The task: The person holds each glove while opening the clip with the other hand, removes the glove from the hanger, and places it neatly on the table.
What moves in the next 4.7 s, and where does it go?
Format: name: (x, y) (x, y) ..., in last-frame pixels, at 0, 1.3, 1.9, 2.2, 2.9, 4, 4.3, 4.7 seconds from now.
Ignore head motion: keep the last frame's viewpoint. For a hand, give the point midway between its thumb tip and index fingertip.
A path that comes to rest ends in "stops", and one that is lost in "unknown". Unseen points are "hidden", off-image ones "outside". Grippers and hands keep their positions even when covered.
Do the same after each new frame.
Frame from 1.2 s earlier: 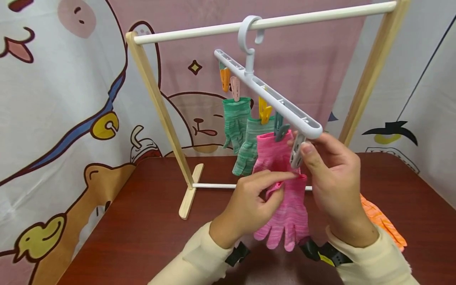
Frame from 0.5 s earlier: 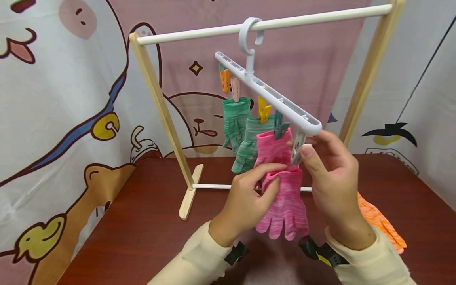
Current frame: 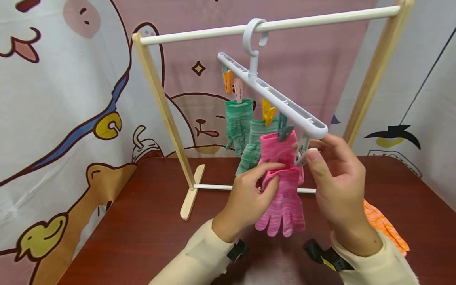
pink knit glove: (283, 202) (287, 203) (289, 202) (292, 202) (285, 204) (243, 218) (224, 218) (218, 222)
white clothes clip: (302, 151) (345, 116) stops
left hand: (288, 173) (288, 174) (288, 174) (289, 174) (274, 180) (240, 190) (226, 192) (219, 197)
right hand: (314, 143) (367, 143) (354, 147) (349, 149) (349, 150) stops

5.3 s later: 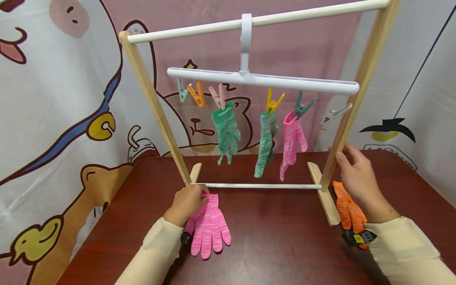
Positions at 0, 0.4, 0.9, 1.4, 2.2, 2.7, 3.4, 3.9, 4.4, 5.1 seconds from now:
pink knit glove: (209, 225) (209, 225) (202, 215) stops
pink knit glove: (293, 142) (293, 142) (293, 142) (293, 142) (293, 142) (293, 142) (293, 142) (305, 124) (312, 125) (319, 137)
left hand: (213, 198) (212, 198) (212, 195) (215, 176) (272, 147) (300, 148) (299, 137) (302, 138) (305, 136) (302, 146)

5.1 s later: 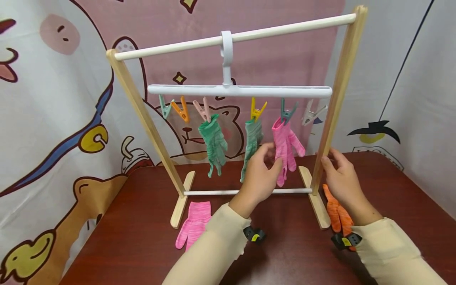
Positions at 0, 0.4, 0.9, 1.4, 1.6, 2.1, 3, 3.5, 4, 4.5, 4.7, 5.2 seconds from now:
pink knit glove: (285, 148) (282, 158) (276, 166) (270, 166) (266, 168) (261, 164) (260, 164) (260, 163) (259, 165) (259, 165) (259, 165) (254, 172)
dark teal clothes clip: (287, 112) (287, 112) (287, 112) (287, 112) (287, 112) (287, 112) (287, 112) (287, 112) (251, 137) stops
left hand: (287, 152) (284, 165) (280, 177) (280, 177) (277, 176) (269, 172) (266, 167) stops
right hand: (328, 150) (328, 151) (328, 152) (328, 151) (328, 151) (332, 149) (312, 125) (286, 115) (279, 123) (273, 125) (273, 126) (270, 123)

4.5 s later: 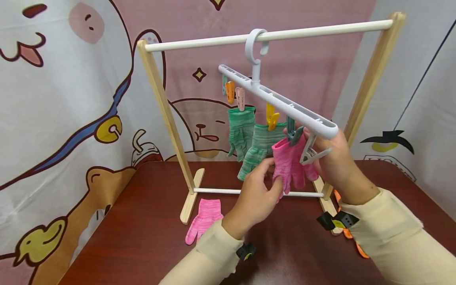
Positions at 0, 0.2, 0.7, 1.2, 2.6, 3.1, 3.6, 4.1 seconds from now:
pink knit glove: (290, 163) (290, 163) (288, 169) (288, 169) (289, 172) (289, 173) (287, 170) (286, 170)
right hand: (302, 124) (302, 126) (300, 122) (297, 125) (299, 120) (306, 119) (317, 122) (364, 137)

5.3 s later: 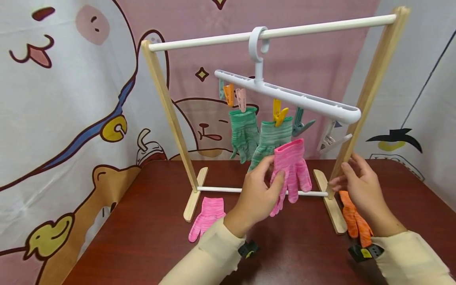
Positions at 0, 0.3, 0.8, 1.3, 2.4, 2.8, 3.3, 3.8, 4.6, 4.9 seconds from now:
pink knit glove: (291, 171) (296, 169) (300, 174) (304, 181) (280, 212) (279, 213) (266, 218) (260, 222) (263, 224) (263, 224)
left hand: (291, 166) (293, 168) (295, 171) (296, 175) (269, 194) (269, 196) (259, 196) (253, 211) stops

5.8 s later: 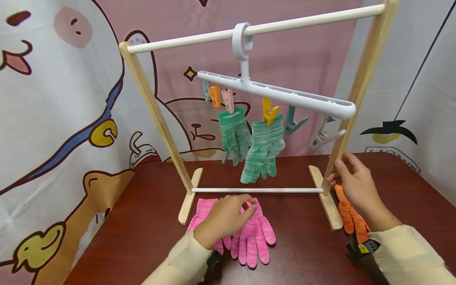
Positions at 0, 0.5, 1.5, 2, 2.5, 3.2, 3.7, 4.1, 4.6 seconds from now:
left hand: (262, 207) (282, 198) (292, 160) (266, 147) (263, 146) (271, 153) (273, 156) (276, 159) (276, 159)

